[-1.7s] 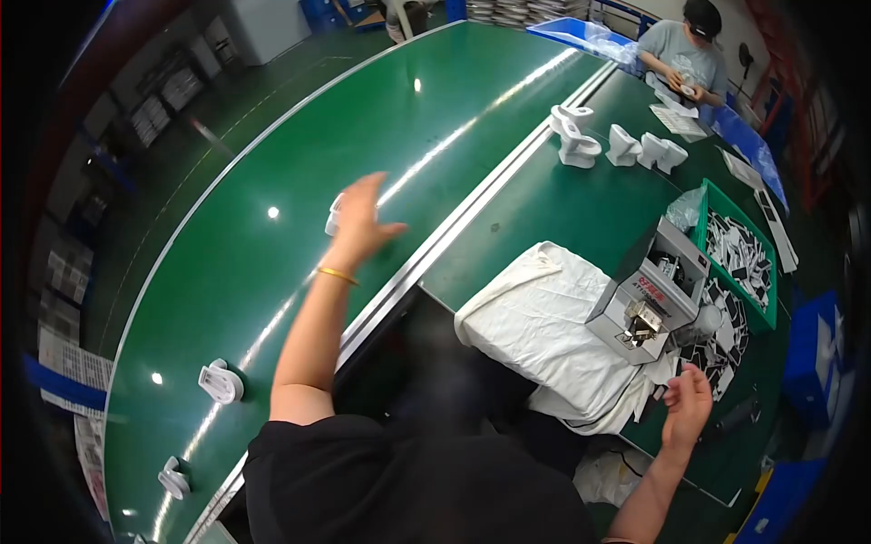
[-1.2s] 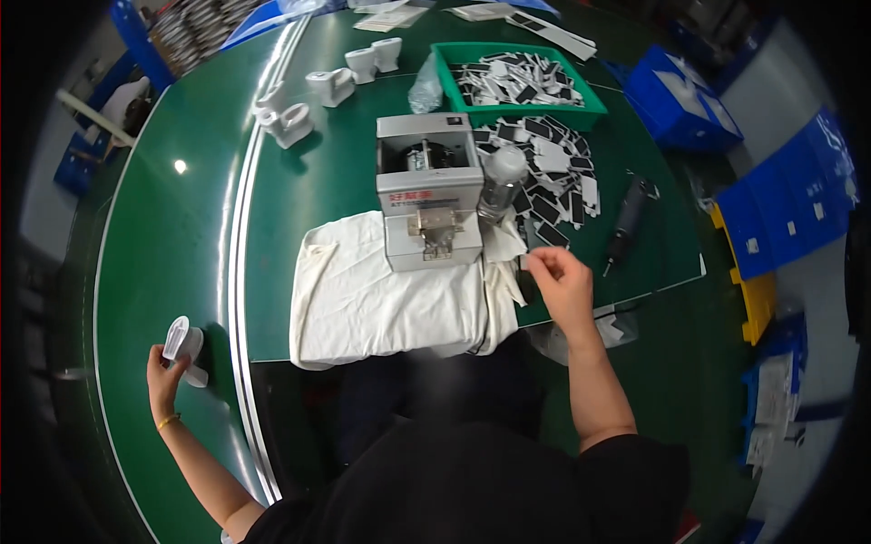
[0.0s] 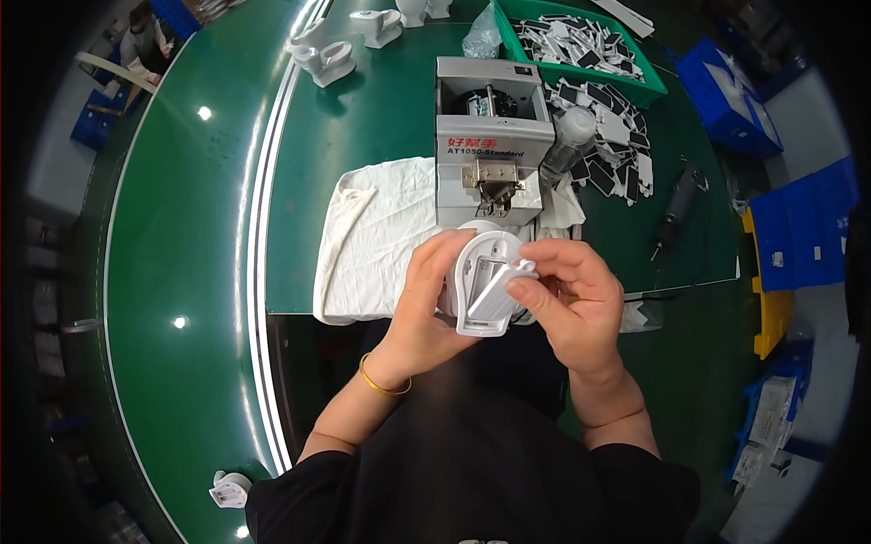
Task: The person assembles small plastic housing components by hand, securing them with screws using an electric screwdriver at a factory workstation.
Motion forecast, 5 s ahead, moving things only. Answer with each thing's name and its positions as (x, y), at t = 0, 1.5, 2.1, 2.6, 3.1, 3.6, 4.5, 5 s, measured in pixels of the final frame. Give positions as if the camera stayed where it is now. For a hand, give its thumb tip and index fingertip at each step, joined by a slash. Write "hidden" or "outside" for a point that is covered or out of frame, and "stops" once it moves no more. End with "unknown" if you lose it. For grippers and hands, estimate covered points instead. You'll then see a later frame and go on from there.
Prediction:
white miniature toilet housing: (485, 279) (523, 286) (472, 286) (450, 291) (447, 293) (443, 292) stops
dark electric screwdriver: (678, 207) (682, 201) (673, 178) (585, 108) (575, 133) (563, 253) (528, 248) (513, 230)
white plastic battery cover: (498, 292) (494, 296) (488, 302) (487, 310) (490, 309) stops
left hand: (497, 321)/(472, 235) (508, 337)/(470, 236) (500, 336)/(485, 263) (496, 339)/(501, 288) (498, 336)/(505, 289) unknown
right hand: (515, 284)/(522, 249) (669, 190)/(703, 194) (685, 195)/(680, 129) (509, 171)/(546, 82) (519, 145)/(536, 85) (520, 259)/(555, 186) (517, 252)/(550, 194) (507, 244)/(536, 191)

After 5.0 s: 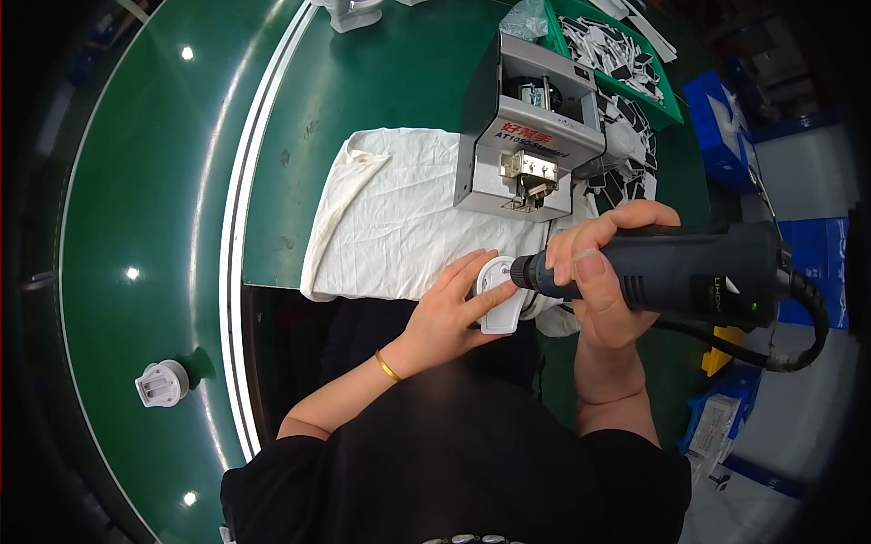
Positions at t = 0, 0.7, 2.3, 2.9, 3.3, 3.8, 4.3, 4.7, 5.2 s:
white miniature toilet housing: (499, 294) (505, 297) (243, 41) stops
white miniature toilet housing: (162, 384) (162, 384) (325, 235) (504, 280) (521, 281) (551, 288) (551, 300) (534, 306) (513, 298)
dark electric screwdriver: (660, 272) (713, 242) (710, 265) (710, 265) (710, 265) (710, 265) (710, 265) (663, 238) (693, 207)
white plastic battery cover: (501, 307) (485, 287) hidden hidden hidden hidden hidden hidden hidden
white plastic battery cover: hidden hidden (607, 190) (611, 239) (509, 295) (507, 299) (509, 302) (505, 301) (496, 303)
left hand: (498, 329)/(516, 286) (466, 323)/(503, 317) (289, 284)/(261, 238) (473, 291)/(444, 274) (499, 296)/(468, 281) (506, 310)/(468, 225) (522, 331)/(505, 229) (503, 331)/(493, 240) (492, 327)/(514, 277)
right hand: (579, 257)/(617, 212) (710, 200)/(709, 190) (607, 194)/(618, 178) (624, 238)/(639, 207) (520, 295)/(533, 261) (523, 293)/(528, 220) (522, 291)/(523, 232) (655, 221)/(677, 227) (700, 210)/(705, 157)

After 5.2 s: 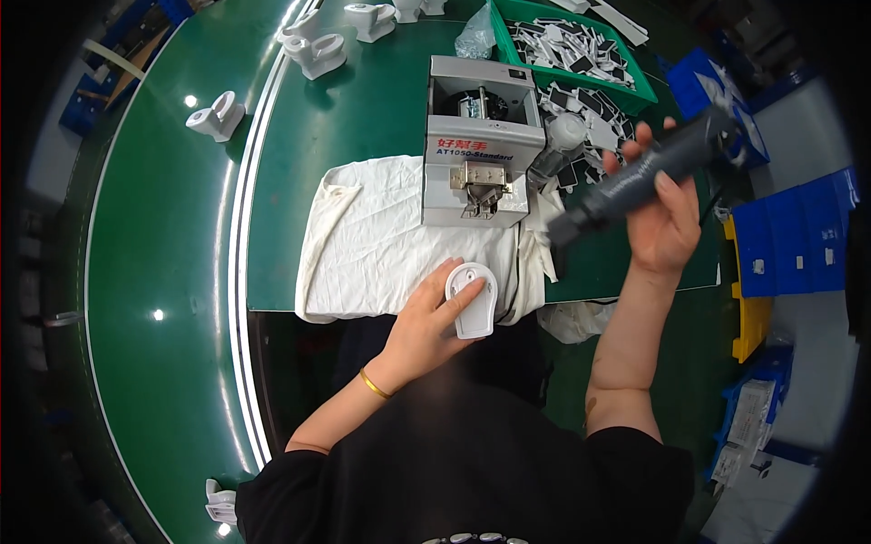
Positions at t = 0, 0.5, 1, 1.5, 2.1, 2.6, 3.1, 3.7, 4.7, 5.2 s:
dark electric screwdriver: (644, 177) (579, 131) (549, 77) (529, 70) (609, 91) (524, 70) (525, 80) (547, 122) (546, 241) (535, 236)
right hand: (661, 181)/(661, 125) (537, 215)/(589, 99) (549, 118)/(547, 79) (530, 107)/(529, 84) (570, 103)/(586, 41) (503, 128)/(504, 71) (503, 102)/(510, 57) (514, 129)/(530, 84) (508, 248)/(534, 186) (493, 243)/(520, 186)

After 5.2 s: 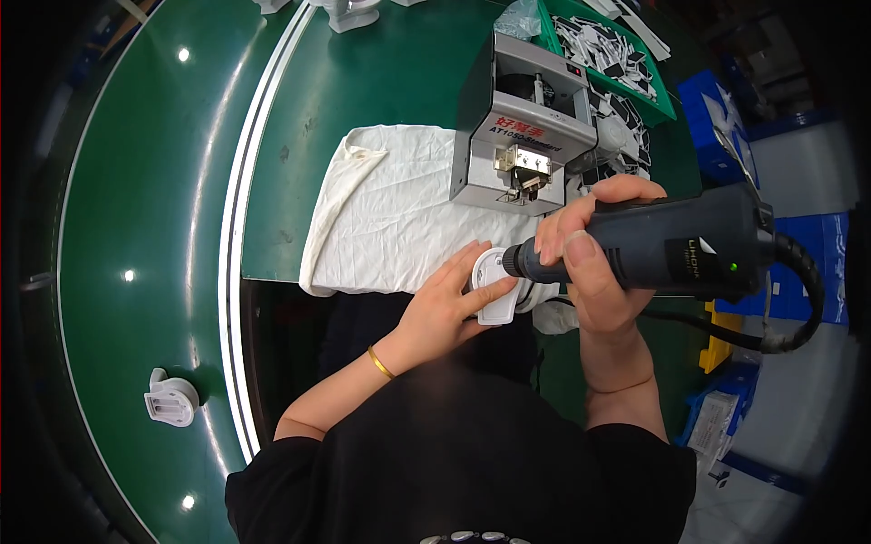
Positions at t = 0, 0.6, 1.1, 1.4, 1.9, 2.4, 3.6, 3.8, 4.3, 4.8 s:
white miniature toilet housing: (495, 286) (495, 285) (467, 268) (318, 163) (245, 30) stops
white miniature toilet housing: (171, 398) (171, 398) (171, 398) (171, 398) (171, 398) (149, 370) (567, 304) (532, 305) (501, 280) (509, 291)
dark electric screwdriver: (642, 246) (641, 231) (660, 221) (646, 231) (648, 228) hidden (656, 228) stops
white plastic battery cover: (497, 299) (496, 300) (467, 273) hidden hidden hidden hidden hidden hidden hidden
white plastic battery cover: hidden hidden hidden hidden hidden hidden (592, 188) (576, 178) (632, 194) (553, 237)
left hand: (487, 320)/(515, 280) (488, 320)/(518, 280) (451, 305)/(482, 295) (295, 198)/(274, 168) (225, 162)/(186, 155) (192, 346)/(151, 320) (529, 351)/(514, 228) (513, 346)/(505, 235) (513, 314)/(492, 212) (515, 326)/(494, 227)
right hand: (568, 238)/(600, 187) (571, 235)/(598, 170) (655, 193)/(664, 192) (651, 208)/(654, 206) (664, 205)/(674, 204) (633, 177)/(644, 157) (585, 187)/(591, 181) (573, 180)/(579, 172) (632, 198)/(634, 181) (566, 245)/(575, 207)

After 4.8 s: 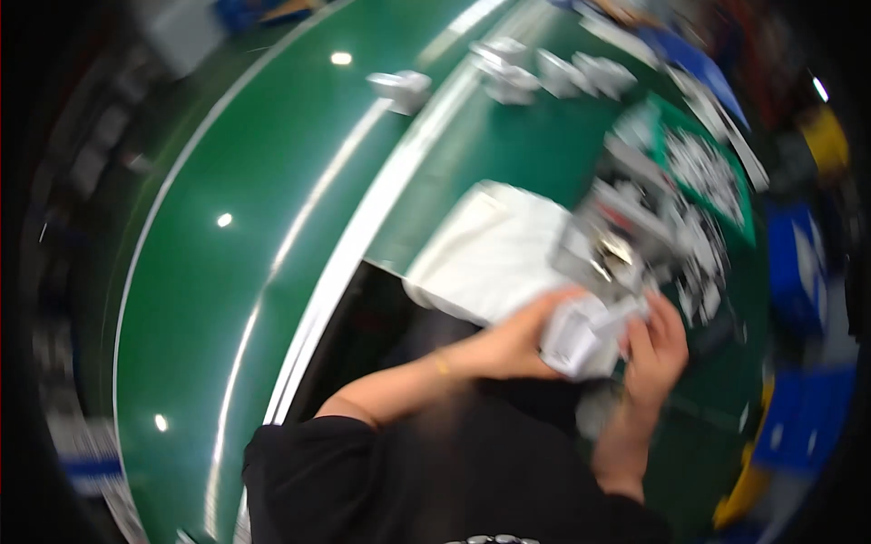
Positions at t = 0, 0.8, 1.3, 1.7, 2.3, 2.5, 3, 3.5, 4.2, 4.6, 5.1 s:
white miniature toilet housing: (576, 337) (592, 336) (592, 331) (601, 332) (579, 338) (586, 341) (588, 350) (580, 348) (572, 343) (559, 340) (561, 334)
dark electric screwdriver: (710, 339) (710, 339) (710, 339) (710, 339) (710, 345) (704, 342) (708, 355) (714, 362) (756, 343) (737, 304) (744, 248)
white plastic battery cover: (622, 314) (573, 346) (568, 345) (576, 342) (553, 337) (557, 336) (539, 338) (529, 336) (544, 345) (551, 350) (558, 350)
left hand: (569, 376)/(581, 293) (562, 383)/(587, 300) (570, 332)/(590, 296) (575, 339)/(593, 303) (552, 368)/(579, 310) (551, 369)/(576, 313) (532, 364)/(561, 322) (524, 362)/(552, 325) (538, 368)/(568, 332) (546, 374)/(575, 337) (546, 373)/(577, 340)
right hand: (631, 323)/(645, 295) (588, 336)/(592, 313) (573, 340)/(604, 289) (580, 337)/(611, 287) (710, 327)/(738, 332) (699, 331)/(722, 344) (713, 348)/(707, 333) (716, 365)/(727, 343) (708, 342)/(747, 296) (673, 295)/(731, 240) (707, 228)/(734, 200)

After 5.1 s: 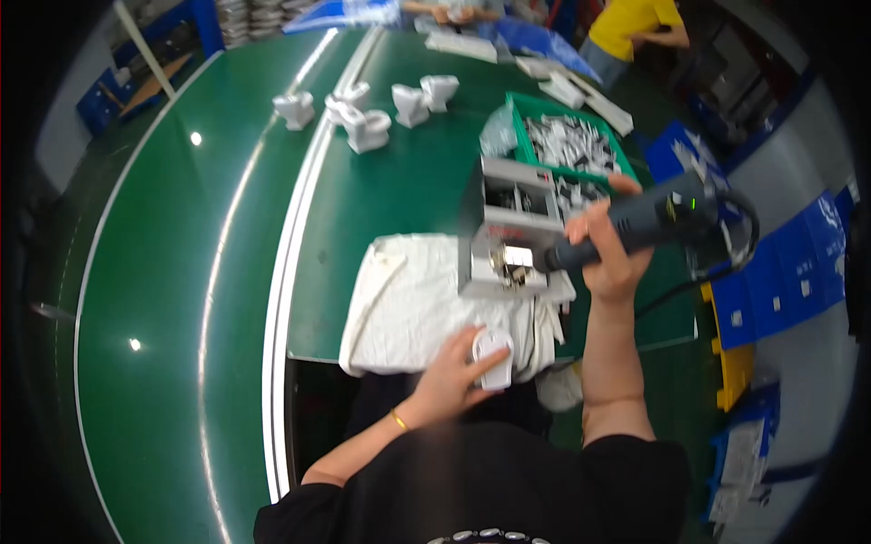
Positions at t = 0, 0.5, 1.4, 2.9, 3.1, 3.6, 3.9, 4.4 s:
dark electric screwdriver: (634, 224) (599, 228) (609, 254) (600, 215) (605, 245) (603, 257) (610, 304) (601, 313)
right hand: (592, 218)/(610, 179) (547, 246)/(555, 205) (589, 269)/(593, 216) (545, 222)/(560, 189) (537, 271)/(548, 229) (552, 250)/(566, 214) (563, 290)/(583, 250) (558, 314)/(579, 268)

